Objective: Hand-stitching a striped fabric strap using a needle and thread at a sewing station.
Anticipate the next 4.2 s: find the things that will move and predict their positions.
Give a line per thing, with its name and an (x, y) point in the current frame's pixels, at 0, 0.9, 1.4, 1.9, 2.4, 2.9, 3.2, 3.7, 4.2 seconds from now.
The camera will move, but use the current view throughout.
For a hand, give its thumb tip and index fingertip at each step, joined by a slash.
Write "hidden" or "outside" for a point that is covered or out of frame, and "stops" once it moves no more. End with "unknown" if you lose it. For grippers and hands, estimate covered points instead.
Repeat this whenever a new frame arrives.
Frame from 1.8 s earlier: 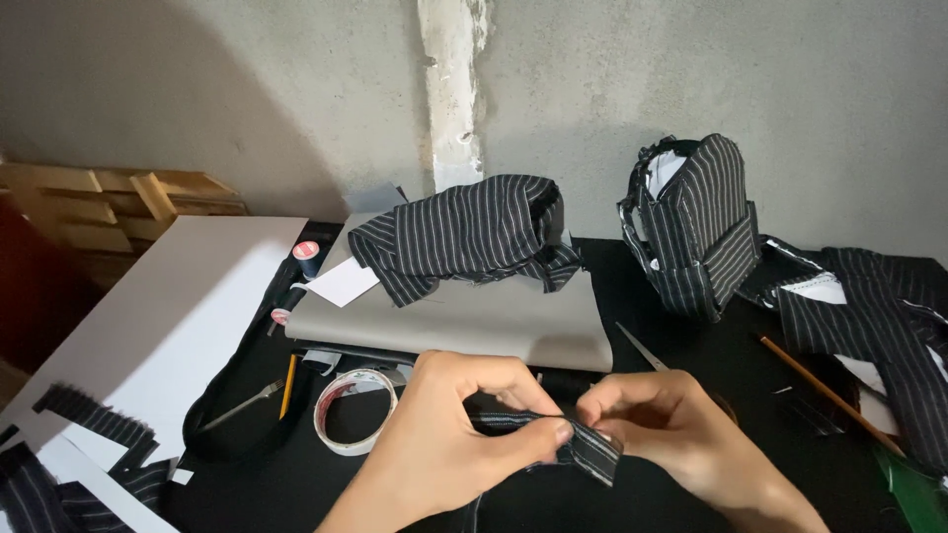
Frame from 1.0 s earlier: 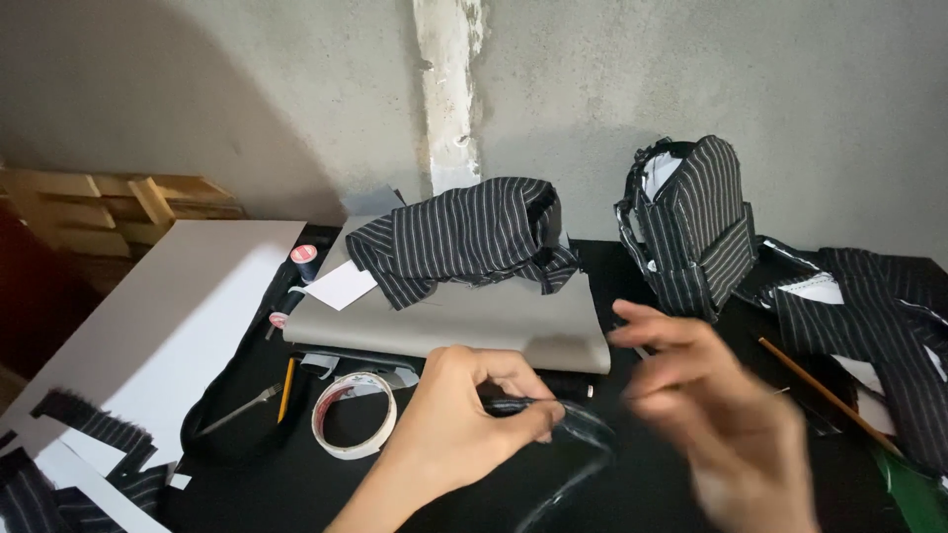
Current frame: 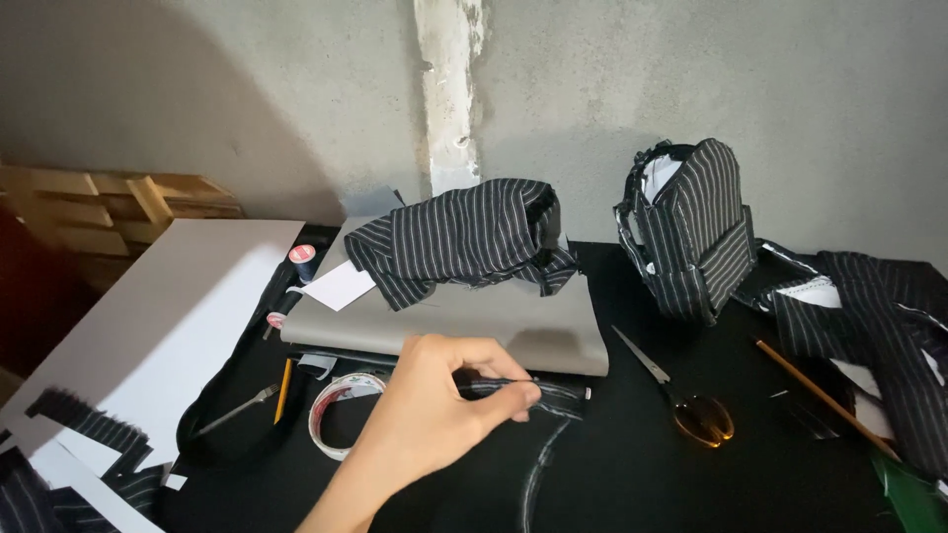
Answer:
black pinstriped fabric strap: (551, 397) (597, 461) (593, 455) (594, 450) (595, 415) (588, 405) (589, 394) (591, 377) (619, 446)
sewing needle with thread: hidden (617, 455) (607, 458) (605, 456) (589, 422) (576, 393) (577, 393) (574, 385) (585, 408)
left hand: (538, 386)/(535, 404) (580, 451)/(566, 471) (572, 447)/(567, 470) (575, 444)/(574, 461) (577, 420)/(567, 435) (562, 397)/(563, 412) (557, 387)/(554, 394) (558, 392)/(559, 390) (570, 412)/(548, 429)

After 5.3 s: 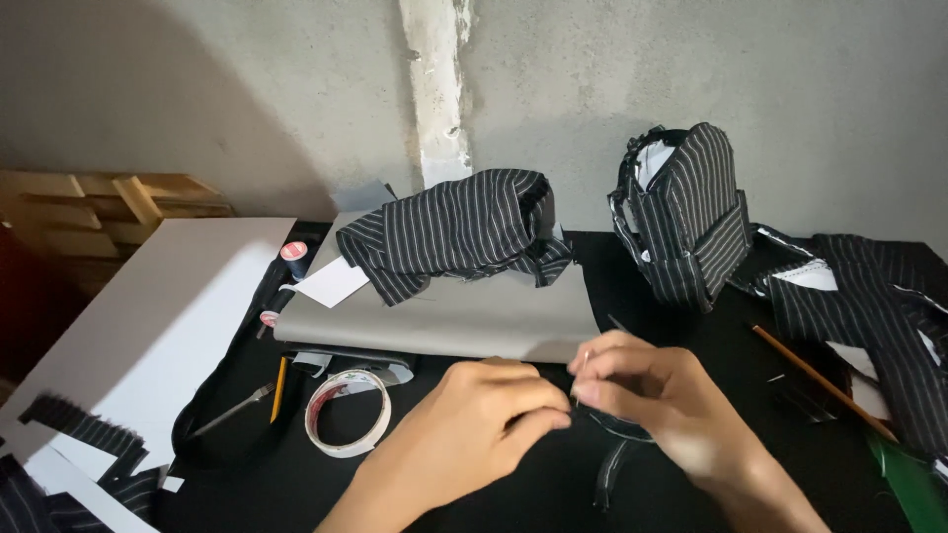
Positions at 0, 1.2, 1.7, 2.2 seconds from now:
black pinstriped fabric strap: (604, 422) (553, 409) (555, 416) (583, 422)
left hand: (568, 421)/(557, 426) (526, 399)/(526, 415) (528, 405)/(525, 418) (561, 428)/(557, 431)

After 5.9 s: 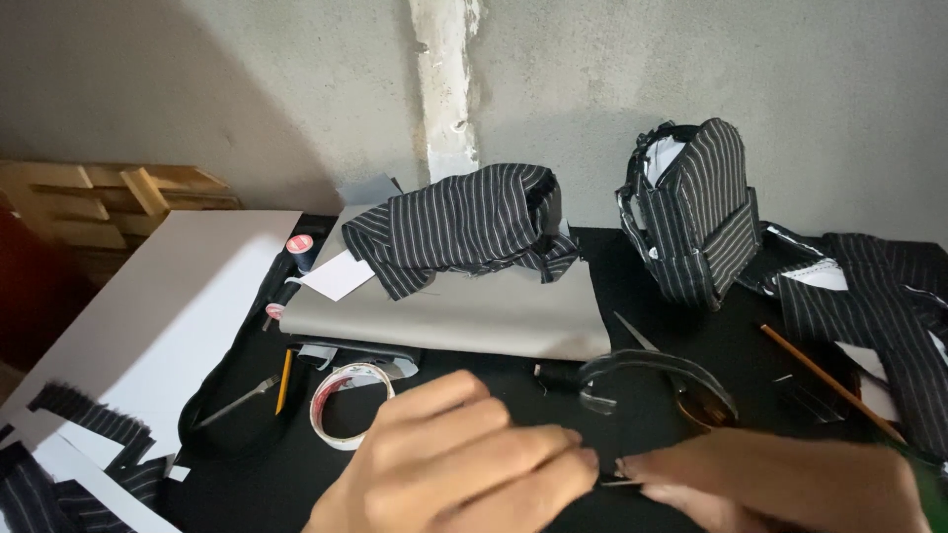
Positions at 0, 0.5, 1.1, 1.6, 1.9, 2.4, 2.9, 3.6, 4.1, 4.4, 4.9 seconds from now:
black pinstriped fabric strap: (610, 474) (580, 444) (573, 446) (553, 406) (545, 414) (521, 371) (556, 404) (579, 447) (580, 458) (587, 455) (590, 450)
sewing needle with thread: (621, 483) hidden hidden hidden hidden hidden hidden (594, 445) (593, 457) (603, 458) (602, 451)
left hand: (581, 448)/(590, 462) (568, 423)/(569, 432) (560, 425)/(558, 430) (536, 399)/(542, 408) (543, 403)/(549, 418) (507, 359)/(507, 375) (538, 391)/(536, 410) (556, 434)/(535, 466) (557, 439)/(517, 491) (565, 436)/(551, 466) (563, 433)/(548, 462)
right hand: (868, 487)/(830, 479) (597, 433)/(579, 427) (583, 435)/(576, 450) (574, 419)/(557, 391) (572, 404)/(566, 406) unknown

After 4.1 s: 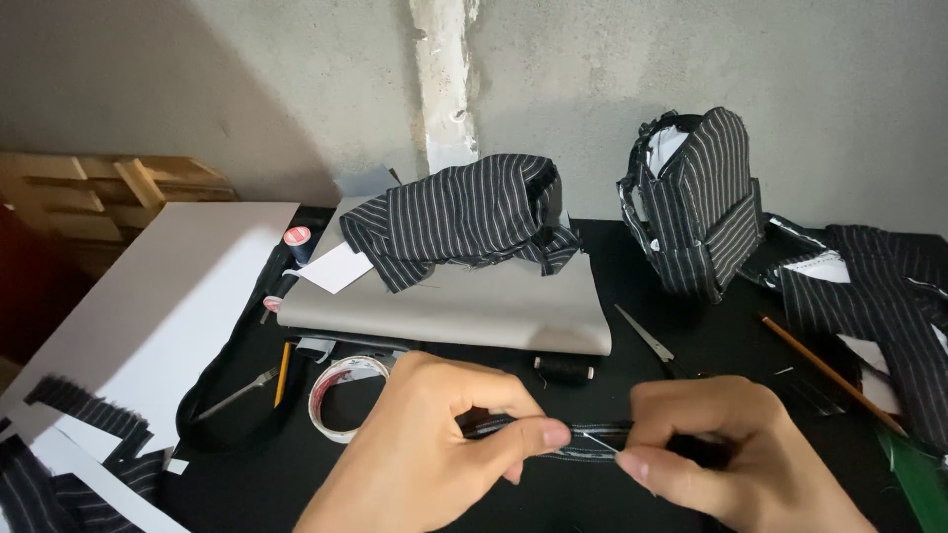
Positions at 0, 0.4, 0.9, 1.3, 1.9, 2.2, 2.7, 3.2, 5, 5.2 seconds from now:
black pinstriped fabric strap: (590, 443) (597, 440) (600, 435) (603, 437) (614, 438) (614, 412) (604, 407) (601, 416) (588, 399) (582, 393)
sewing needle with thread: (601, 443) (611, 443) (611, 437) (613, 439) (618, 442) (602, 415) (586, 410) (582, 382) hidden hidden
left hand: (567, 424)/(528, 475) (576, 420)/(562, 450) (574, 417)/(559, 446) (579, 421)/(568, 442) (591, 427)/(566, 447) (581, 402)/(558, 446) (569, 383)/(542, 396) (575, 393)/(568, 422) (561, 380)/(554, 400) (559, 383)/(556, 401)
right hand: (619, 456)/(654, 494) (625, 455)/(662, 496) (625, 450)/(650, 491) (627, 451)/(656, 495) (632, 456)/(673, 500) (614, 425)/(657, 473) (592, 471)/(590, 464) (593, 432)/(603, 438) unknown

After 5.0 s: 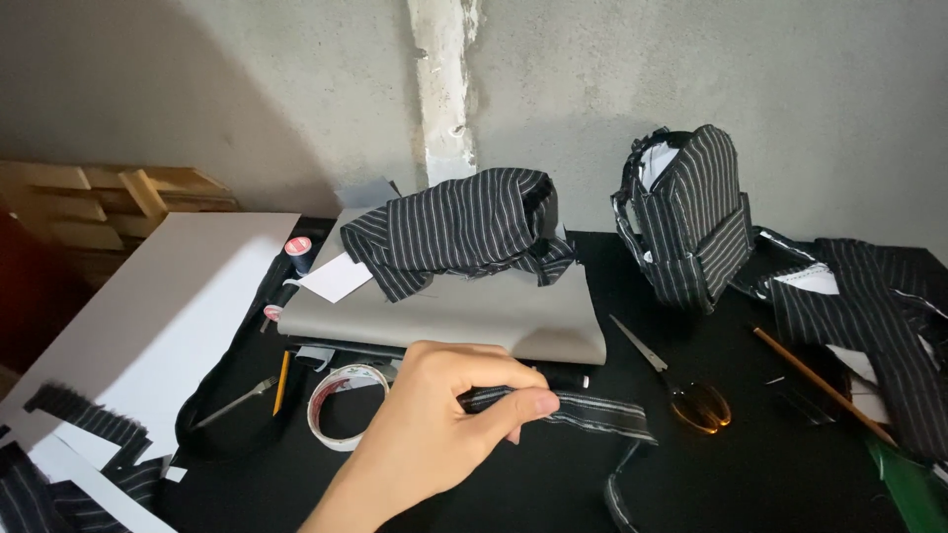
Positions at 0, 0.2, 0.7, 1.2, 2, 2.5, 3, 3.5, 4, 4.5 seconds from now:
black pinstriped fabric strap: (581, 412) (575, 405) (590, 434) (606, 417) (610, 415) (604, 427) (595, 424) (607, 428) (599, 458) (599, 469)
sewing needle with thread: hidden hidden (597, 361) (628, 366) (626, 368) (626, 410) (616, 418) (623, 424) (612, 469) (620, 482)
left hand: (554, 393)/(548, 412) (552, 395)/(550, 413) (572, 423)/(564, 427) (574, 401)/(556, 420) (590, 425)/(580, 407) (563, 413)/(565, 407) (553, 402)/(555, 406) (563, 418)/(588, 417) (566, 439)/(574, 450) (553, 438)/(572, 459)

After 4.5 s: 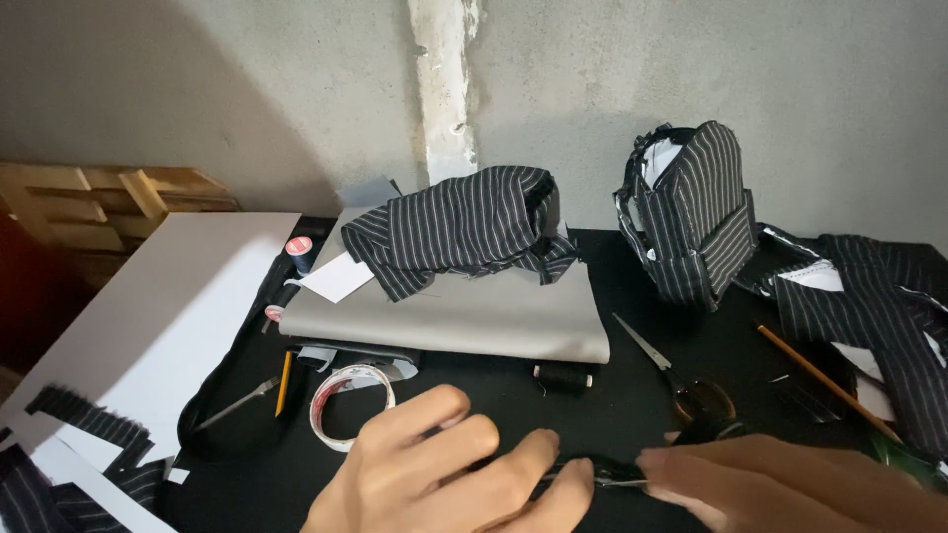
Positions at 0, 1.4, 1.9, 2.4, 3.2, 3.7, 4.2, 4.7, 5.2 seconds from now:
black pinstriped fabric strap: (607, 471) (577, 435) (554, 404) (563, 391) (590, 416) (564, 393) (567, 392) (589, 424) (575, 419)
sewing needle with thread: (627, 483) hidden hidden hidden (649, 356) (630, 376) (613, 395) (597, 412) (600, 408)
left hand: (562, 441)/(581, 462) (570, 413)/(562, 424) (570, 395)/(572, 407) (574, 381)/(576, 395) (582, 399)/(582, 407) (553, 380)/(556, 390) (551, 378)/(553, 391) (580, 407)/(576, 419) (594, 425)/(599, 405)
right hand: outside/(637, 467) (599, 431)/(578, 417) (588, 416)/(588, 415) (587, 382)/(584, 391) (673, 376)/(658, 387) unknown

